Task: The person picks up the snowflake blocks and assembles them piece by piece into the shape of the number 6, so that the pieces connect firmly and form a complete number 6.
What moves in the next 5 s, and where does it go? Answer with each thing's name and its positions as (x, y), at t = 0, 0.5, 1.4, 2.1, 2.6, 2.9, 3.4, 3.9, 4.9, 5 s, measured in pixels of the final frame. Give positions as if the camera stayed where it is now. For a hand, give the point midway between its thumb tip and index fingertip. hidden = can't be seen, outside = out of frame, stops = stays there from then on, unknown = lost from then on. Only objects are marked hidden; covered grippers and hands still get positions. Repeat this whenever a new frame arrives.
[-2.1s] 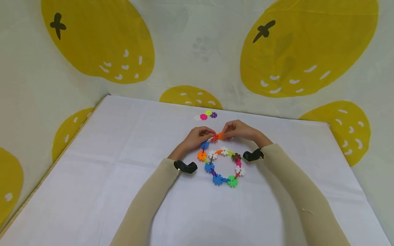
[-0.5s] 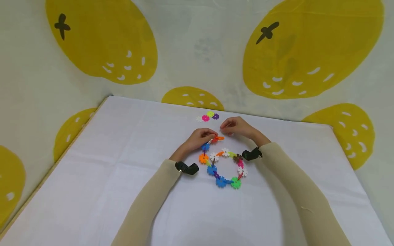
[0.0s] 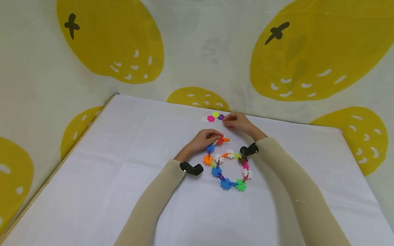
red snowflake block: (220, 141) (220, 142) (220, 142) (220, 141) (219, 141) (220, 141) (220, 142) (218, 143) (213, 147) (214, 147)
purple snowflake block: (221, 117) (221, 117) (224, 123) (230, 134) (233, 140) (233, 142) (231, 143) (229, 141) (225, 140) (225, 142)
right hand: (227, 122) (225, 116) (229, 122) (234, 130) (237, 136) (237, 138) (234, 139) (232, 136) (227, 129) (226, 127)

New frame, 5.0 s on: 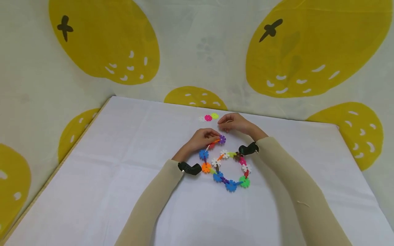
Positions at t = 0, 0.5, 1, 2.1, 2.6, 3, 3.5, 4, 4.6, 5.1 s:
yellow snowflake block: (215, 116) (215, 116) (215, 116) (223, 131) (226, 140) stops
right hand: (223, 125) (219, 118) (219, 115) (230, 131) (234, 141) (232, 142) (230, 140) (227, 132) (218, 121) (214, 118)

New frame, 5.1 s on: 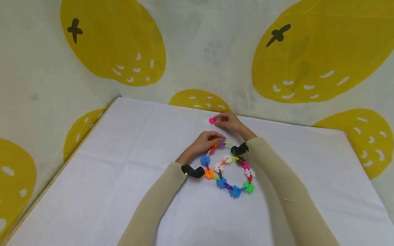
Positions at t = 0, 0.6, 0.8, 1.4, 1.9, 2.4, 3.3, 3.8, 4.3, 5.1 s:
pink snowflake block: (212, 121) (216, 124) (218, 125) (225, 131) (232, 138) (235, 143) (232, 141) (234, 144) (234, 145) (231, 142)
right hand: (219, 121) (221, 124) (224, 125) (230, 130) (236, 136) (239, 139) (236, 138) (233, 131) (221, 124) (211, 121)

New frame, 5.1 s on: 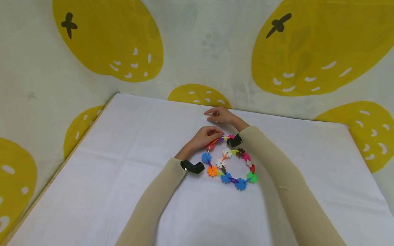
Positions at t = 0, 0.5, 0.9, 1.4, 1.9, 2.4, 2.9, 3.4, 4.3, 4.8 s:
red snowflake block: (211, 146) (211, 147) (210, 148) (209, 148) (208, 148) (208, 148) (208, 148) (207, 151) (206, 152) (215, 138)
orange snowflake block: (215, 141) (214, 142) (214, 142) (212, 143) (211, 143) (211, 144) (212, 144) (212, 145) (211, 146) (219, 134)
white snowflake block: (206, 117) (215, 120) (224, 125) (231, 130) (236, 136) (236, 136) (236, 139) (235, 139) (233, 140) (242, 135)
left hand: (226, 135) (226, 134) (228, 134) (227, 134) (227, 133) (228, 135) (228, 135) (229, 137) (229, 138) (224, 127)
right hand: (210, 117) (219, 120) (228, 125) (236, 131) (243, 138) (243, 138) (243, 140) (241, 142) (239, 142) (247, 138)

